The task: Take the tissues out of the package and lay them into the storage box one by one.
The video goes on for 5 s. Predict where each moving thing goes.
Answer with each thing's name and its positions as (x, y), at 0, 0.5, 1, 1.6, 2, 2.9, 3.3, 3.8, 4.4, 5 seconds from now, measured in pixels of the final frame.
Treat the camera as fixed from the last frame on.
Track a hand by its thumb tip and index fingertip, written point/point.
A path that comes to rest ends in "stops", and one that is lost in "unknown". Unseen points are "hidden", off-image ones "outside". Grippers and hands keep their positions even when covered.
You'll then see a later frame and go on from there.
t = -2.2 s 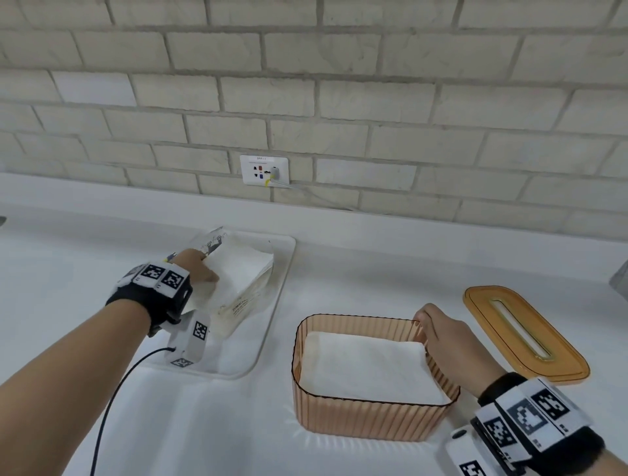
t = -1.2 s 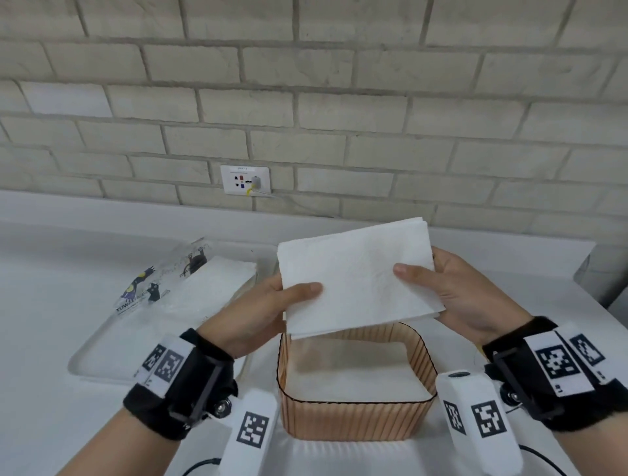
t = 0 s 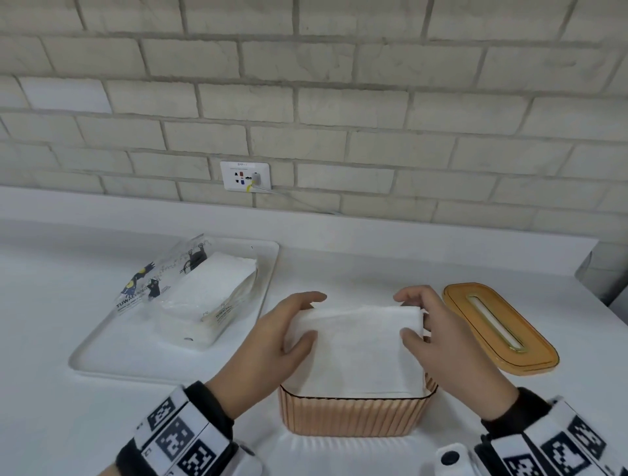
white folded tissue: (356, 351) (356, 364) (351, 367) (351, 367) (351, 367) (351, 367) (351, 367) hidden hidden hidden
white folded tissue: (211, 283) (211, 283) (211, 283) (211, 283) (223, 273) (281, 260) (360, 292) (354, 338) (359, 333) (354, 358)
left hand: (314, 328)/(328, 295) (318, 343)/(340, 321) (320, 333)/(327, 325) (205, 292)/(184, 280) (205, 287)/(197, 265) (277, 262)/(285, 253) (320, 289)/(320, 266) (330, 333)/(322, 332) (336, 324)/(325, 316) (313, 363)/(320, 315)
right hand: (401, 329)/(392, 300) (394, 342)/(372, 309) (379, 344)/(366, 327) (393, 309)/(387, 325) (392, 308)/(386, 325) (378, 255)/(381, 217) (397, 279)/(383, 256) (387, 329)/(387, 301) (395, 319)/(398, 276) (384, 343)/(375, 292)

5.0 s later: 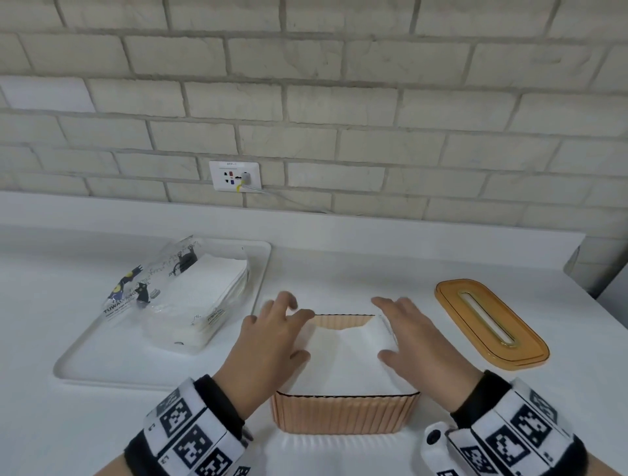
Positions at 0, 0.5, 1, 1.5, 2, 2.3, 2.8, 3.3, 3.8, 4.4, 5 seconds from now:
white folded tissue: (201, 285) (201, 285) (201, 285) (215, 280) (210, 249) (320, 287) (342, 306) (345, 331) (342, 357) (339, 346) (339, 346)
left hand: (305, 364)/(312, 316) (315, 388)/(331, 353) (196, 274)/(179, 270) (193, 296)/(186, 267) (223, 248)/(225, 233) (304, 295)/(317, 272) (315, 314)/(314, 290) (301, 312)/(301, 277) (311, 373)/(330, 327) (312, 303)/(318, 294) (194, 300)/(182, 301)
right hand: (377, 343)/(366, 291) (368, 386)/(349, 348) (382, 303)/(369, 315) (385, 301)/(385, 325) (374, 297)/(367, 296) (365, 259)/(357, 246) (382, 301)/(384, 277) (382, 306)/(378, 273) (359, 355)/(339, 320) (363, 309)/(355, 301) (379, 289)/(368, 307)

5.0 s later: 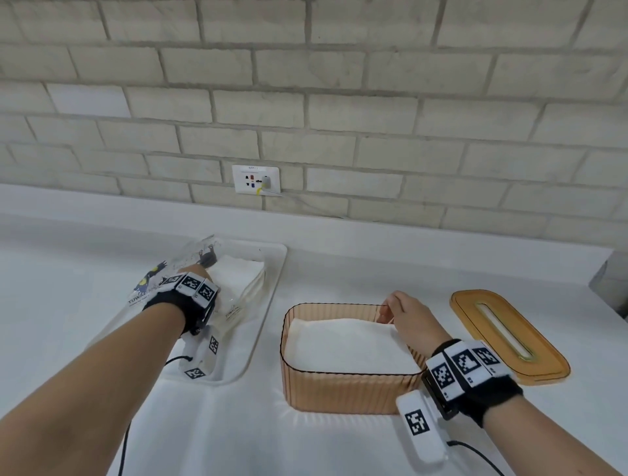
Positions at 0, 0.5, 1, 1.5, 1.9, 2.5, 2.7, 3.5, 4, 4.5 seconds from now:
white folded tissue: (234, 278) (236, 267) (334, 274) (352, 324) (353, 315) (348, 339) stops
white folded tissue: hidden hidden hidden (224, 280) (224, 280) (224, 280) (224, 280) (224, 280) (226, 280) (258, 249)
left hand: (213, 296)/(201, 297) (215, 266)/(215, 255) (321, 271)/(324, 264) (327, 302)/(322, 289) (312, 290)/(310, 266) (327, 346)/(335, 318) (329, 354)/(332, 329) (212, 294)/(197, 281) (205, 290)/(205, 274) (267, 247)/(267, 243)
right hand: (393, 294)/(381, 312) (391, 295)/(382, 312) (361, 270)/(356, 251) (383, 305)/(385, 299) (389, 291)/(389, 282) (363, 343)/(351, 319) (361, 363)/(347, 330) (390, 299)/(383, 314) (391, 300)/(386, 316) (355, 266)/(375, 226)

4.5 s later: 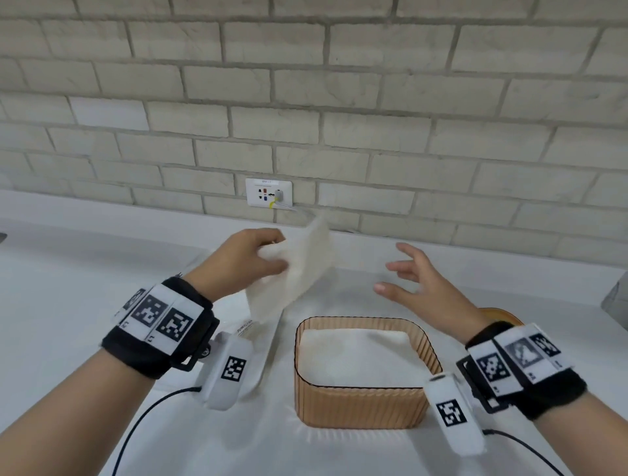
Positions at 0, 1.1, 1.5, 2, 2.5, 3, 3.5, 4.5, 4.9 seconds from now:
white folded tissue: (292, 268) (363, 334) (370, 351) (368, 360) (377, 350) stops
white folded tissue: hidden (237, 298) (237, 298) (237, 298) (237, 298) (237, 298) (245, 296) (330, 270) (367, 294)
ribbed amber storage box: (365, 374) (365, 374) (365, 374) (364, 374) (371, 361) stops
left hand: (286, 262)/(286, 258) (338, 324)/(329, 314) (326, 341)/(337, 292) (343, 384)/(362, 339) (345, 374)/(364, 340) (225, 298)/(214, 301) (236, 310)/(211, 295) (322, 277)/(327, 268) (350, 287)/(345, 276)
right hand: (374, 283)/(391, 243) (394, 326)/(390, 306) (401, 344)/(394, 307) (387, 377)/(367, 338) (393, 369)/(375, 338) (408, 312)/(395, 320) (410, 310)/(401, 322) (400, 269)/(397, 248) (390, 288)/(389, 272)

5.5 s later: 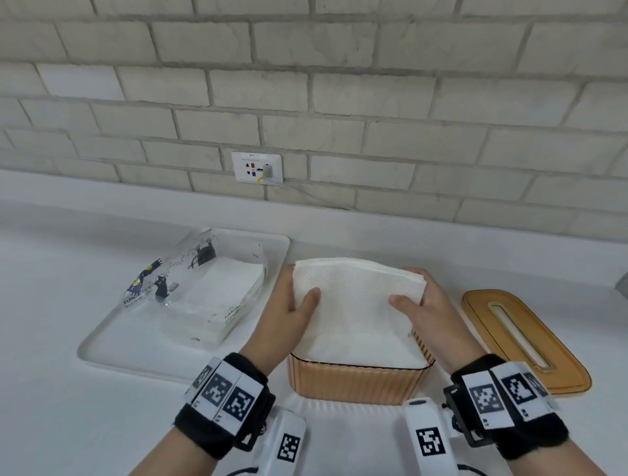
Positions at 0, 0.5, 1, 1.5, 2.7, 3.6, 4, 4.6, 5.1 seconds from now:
white folded tissue: (358, 306) (357, 297) (361, 333) (357, 338) (358, 337) (358, 337) hidden hidden hidden
white folded tissue: (221, 286) (221, 286) (221, 286) (221, 286) (236, 279) (334, 273) (367, 310) (365, 327) (362, 333)
left hand: (316, 285)/(318, 267) (309, 280)/(304, 242) (320, 315)/(335, 272) (310, 347)/(349, 318) (222, 290)/(205, 273) (325, 269)/(338, 261) (323, 282)/(321, 266) (309, 300)/(318, 265) (330, 349)/(347, 310)
right hand: (387, 293)/(389, 274) (396, 288)/(402, 254) (398, 324)/(399, 273) (388, 358)/(368, 315) (409, 292)/(395, 305) (369, 260)/(361, 240) (398, 290)/(407, 271) (396, 310)/(397, 269) (387, 339)/(370, 293)

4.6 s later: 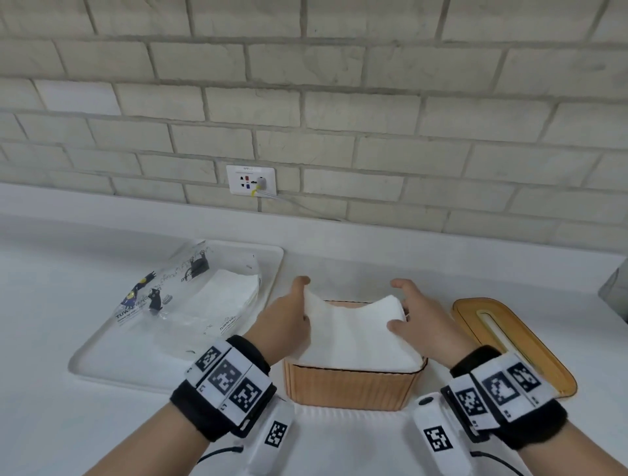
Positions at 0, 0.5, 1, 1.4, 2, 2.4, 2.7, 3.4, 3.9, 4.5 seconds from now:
white folded tissue: (218, 297) (218, 297) (218, 297) (218, 297) (230, 291) (219, 278) (290, 247) (362, 233) (367, 308) (365, 309)
left hand: (302, 309)/(311, 274) (323, 358)/(340, 318) (322, 341)/(336, 321) (216, 295)/(197, 295) (207, 308)/(201, 291) (218, 277)/(203, 248) (287, 242)/(294, 207) (328, 267)/(321, 243) (333, 289)/(321, 260) (320, 291)/(313, 258)
right hand: (387, 318)/(388, 278) (378, 346)/(361, 301) (377, 359)/(363, 324) (387, 301)/(380, 301) (388, 303)/(382, 314) (387, 301)/(379, 304) (385, 240)/(375, 236) (401, 226)/(399, 200) (392, 298)/(395, 278) (391, 300)/(392, 277)

